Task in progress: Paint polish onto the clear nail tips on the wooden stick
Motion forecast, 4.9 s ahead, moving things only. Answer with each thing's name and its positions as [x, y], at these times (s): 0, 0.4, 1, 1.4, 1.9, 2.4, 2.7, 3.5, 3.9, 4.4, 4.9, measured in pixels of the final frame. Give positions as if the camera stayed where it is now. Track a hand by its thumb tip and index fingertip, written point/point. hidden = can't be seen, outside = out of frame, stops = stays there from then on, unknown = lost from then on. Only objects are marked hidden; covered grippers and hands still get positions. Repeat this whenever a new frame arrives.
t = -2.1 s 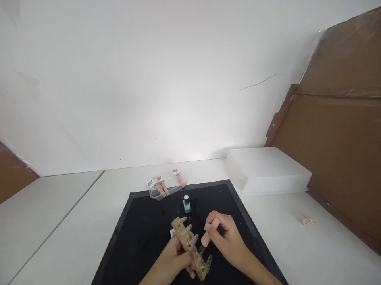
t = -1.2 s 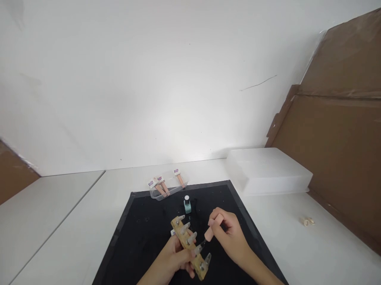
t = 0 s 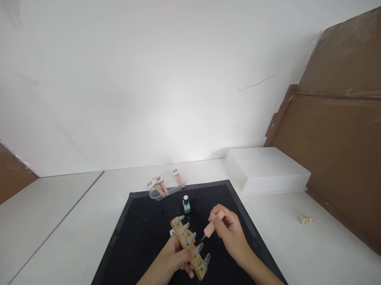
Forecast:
pink-handled nail polish brush: [214, 224] [208, 230] [209, 227] [208, 228] [214, 225] [210, 232] [209, 232] [212, 228] [215, 224] [210, 233] [215, 225]
right hand: [210, 212]/[213, 226] [203, 216]/[210, 231] [206, 213]/[209, 227] [203, 214]/[210, 230] [209, 207]/[217, 229] [206, 217]/[207, 232] [205, 218]/[208, 232] [209, 212]/[210, 226] [211, 210]/[215, 227] [208, 221]/[206, 234] [212, 212]/[215, 228]

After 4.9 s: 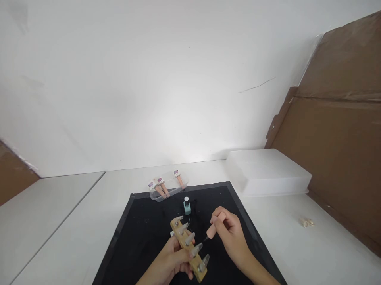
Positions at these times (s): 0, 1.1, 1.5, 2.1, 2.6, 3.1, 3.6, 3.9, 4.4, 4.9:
wooden stick with clear nail tips: [189, 249] [170, 227] [169, 223] [171, 224] [171, 225] [171, 225] [172, 226] [172, 225] [172, 226] [179, 239]
pink-handled nail polish brush: [215, 226] [210, 220] [199, 238] [199, 255] [198, 259] [198, 258] [197, 260] [197, 259] [202, 226] [212, 217]
left hand: [195, 253]/[193, 241] [175, 233]/[176, 213] [174, 227]/[174, 208] [176, 229]/[177, 213] [177, 229]/[178, 212] [178, 229]/[178, 211] [179, 230]/[179, 211] [178, 230]/[178, 211] [178, 230]/[179, 213] [190, 246]/[189, 233]
right hand: [213, 213]/[216, 229] [207, 212]/[208, 221] [200, 238]/[197, 242] [196, 254]/[204, 256] [195, 257]/[202, 260] [195, 255]/[203, 260] [193, 258]/[200, 261] [193, 258]/[201, 260] [198, 222]/[208, 229] [210, 218]/[212, 216]

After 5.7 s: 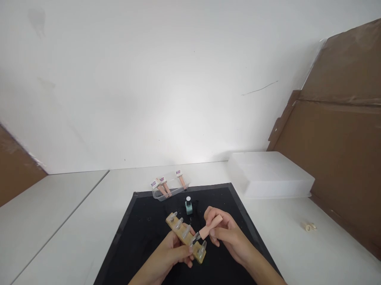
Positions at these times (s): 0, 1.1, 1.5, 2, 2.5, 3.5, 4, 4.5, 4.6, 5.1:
right hand: [210, 234]/[210, 229] [211, 236]/[210, 230] [211, 231]/[212, 227] [211, 230]/[213, 227] [212, 230]/[212, 227] [214, 229]/[213, 224] [213, 237]/[212, 232] [213, 226]/[215, 224] [212, 232]/[213, 229] [212, 225]/[214, 224]

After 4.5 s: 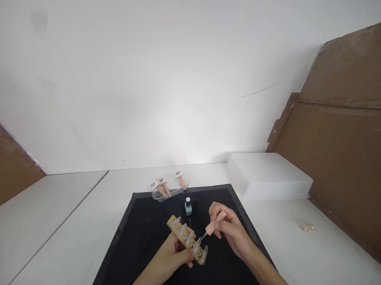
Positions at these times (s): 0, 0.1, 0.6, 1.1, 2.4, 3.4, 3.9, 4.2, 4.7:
wooden stick with clear nail tips: [186, 240] [187, 239] [188, 240] [189, 239] [186, 239] [187, 241] [186, 239] [185, 236] [184, 232]
pink-handled nail polish brush: [214, 224] [212, 228] [214, 224] [211, 227] [215, 219] [218, 212] [218, 210] [218, 213] [214, 227]
left hand: [201, 251]/[195, 237] [202, 249]/[195, 237] [202, 248]/[195, 237] [204, 249]/[197, 237] [196, 247]/[194, 235] [196, 249]/[194, 237] [199, 246]/[194, 236] [196, 241]/[193, 234] [196, 235]/[194, 230]
right hand: [214, 225]/[216, 223] [213, 231]/[214, 228] [213, 225]/[215, 224] [209, 226]/[212, 225] [217, 210]/[214, 218] [222, 205]/[215, 206] [217, 213]/[216, 206] [217, 214]/[219, 218] [216, 221]/[214, 236]

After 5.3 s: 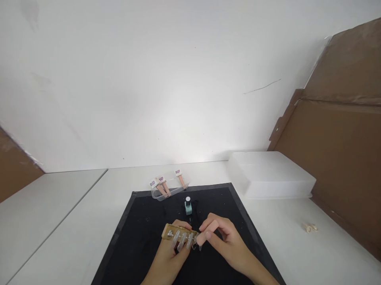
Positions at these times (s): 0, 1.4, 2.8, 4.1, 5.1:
pink-handled nail polish brush: [207, 233] [207, 227] [215, 226] stops
left hand: [192, 238]/[192, 233] [193, 253]/[189, 232] [193, 256]/[186, 238] [196, 251]/[189, 239] [194, 252]/[186, 236]
right hand: [204, 229]/[203, 241] [212, 224]/[203, 228] [214, 217]/[211, 227] [208, 218]/[214, 236] [215, 216]/[213, 229]

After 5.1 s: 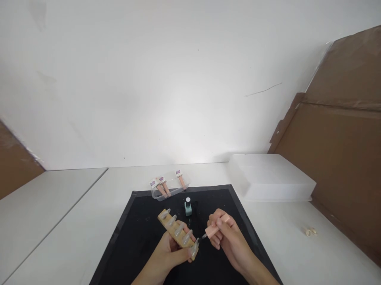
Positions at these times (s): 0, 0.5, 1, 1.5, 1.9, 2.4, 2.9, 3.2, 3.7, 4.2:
pink-handled nail polish brush: [216, 226] [211, 233] [213, 231] [214, 227] [213, 233] [213, 234] [213, 239] [213, 240] [218, 227] [212, 232]
left hand: [196, 249]/[189, 234] [198, 245]/[190, 232] [198, 244]/[189, 232] [196, 246]/[188, 234] [196, 244]/[189, 233] [197, 244]/[190, 232] [195, 242]/[189, 230] [194, 240]/[189, 228] [193, 242]/[188, 231] [196, 243]/[188, 230]
right hand: [217, 215]/[215, 228] [208, 225]/[205, 232] [208, 227]/[208, 231] [214, 231]/[213, 230] [214, 243]/[212, 241] [218, 245]/[212, 246] [220, 249]/[212, 264] [213, 248]/[215, 273] [214, 233]/[218, 242] [213, 231]/[214, 244]

